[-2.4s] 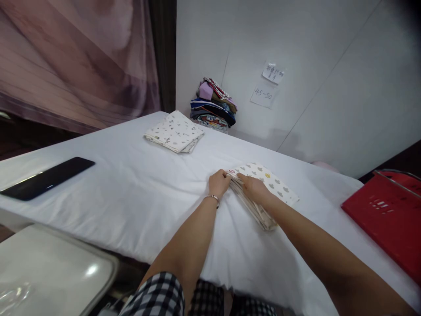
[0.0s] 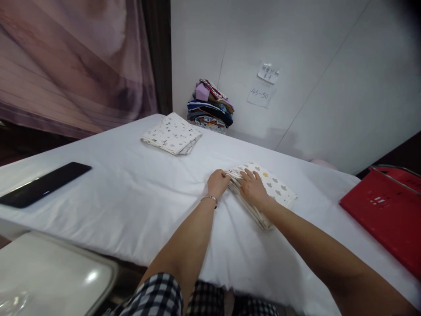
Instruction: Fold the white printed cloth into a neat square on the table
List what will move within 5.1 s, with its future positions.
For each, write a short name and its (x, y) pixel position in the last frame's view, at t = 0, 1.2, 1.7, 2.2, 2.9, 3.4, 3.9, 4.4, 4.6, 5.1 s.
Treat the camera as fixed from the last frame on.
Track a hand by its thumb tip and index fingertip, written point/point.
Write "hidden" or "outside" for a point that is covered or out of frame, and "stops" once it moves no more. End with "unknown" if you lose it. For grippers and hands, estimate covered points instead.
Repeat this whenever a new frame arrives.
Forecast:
white cloth with grey and yellow motifs: (261, 190) (261, 191) (261, 191) (261, 190) (261, 191) (262, 191) (263, 191) (266, 192) (268, 192) (270, 192)
left hand: (226, 177)/(226, 179) (226, 177)/(226, 179) (227, 177)/(226, 179) (227, 177)/(227, 179) (228, 179)/(227, 179) (226, 178)/(226, 180) (227, 179)/(226, 180) (228, 180)/(226, 173) (241, 188)/(239, 178) (244, 180)/(242, 177)
right hand: (242, 185)/(239, 184) (239, 189)/(239, 190) (237, 189)/(237, 193) (238, 194)/(234, 194) (248, 189)/(241, 182) (248, 188)/(243, 185) (246, 196)/(242, 188) (253, 223)/(251, 204) (252, 222)/(251, 204) (256, 221)/(252, 205)

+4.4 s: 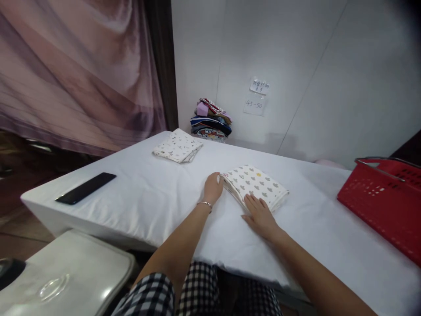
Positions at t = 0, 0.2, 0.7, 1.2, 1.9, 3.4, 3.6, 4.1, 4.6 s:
white cloth with grey and yellow motifs: (255, 187) (257, 188) (259, 187) (259, 186) (255, 189) (240, 199) stops
left hand: (223, 179)/(221, 174) (234, 185)/(232, 177) (236, 178)/(235, 176) (236, 180)/(234, 174) (240, 184)/(235, 186) (221, 194)/(212, 190) (219, 196)/(211, 193) (217, 195)/(205, 192) (219, 193)/(218, 197)
right hand: (245, 214)/(243, 199) (244, 214)/(243, 199) (247, 212)/(244, 199) (250, 211)/(246, 198) (287, 193)/(295, 193) (278, 202)/(277, 191) (275, 199)/(275, 192) (268, 196)/(263, 196) (256, 192)/(253, 195)

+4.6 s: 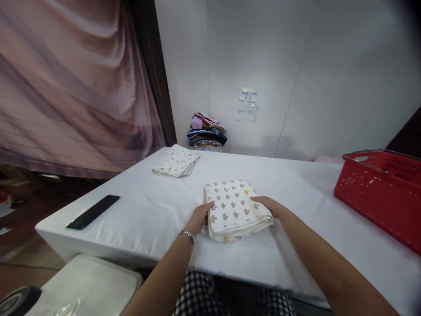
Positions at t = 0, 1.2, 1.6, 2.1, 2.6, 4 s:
white cloth with grey and yellow motifs: (236, 209) (249, 199) (251, 200) stops
left hand: (216, 203)/(216, 207) (234, 204)/(223, 193) (235, 205)/(223, 193) (233, 206)/(222, 193) (231, 206)/(224, 192) (230, 198)/(221, 191)
right hand: (251, 198)/(249, 202) (262, 219)/(260, 208) (249, 228)/(248, 212) (237, 199)/(240, 188) (233, 190)/(233, 183) (265, 194)/(263, 200)

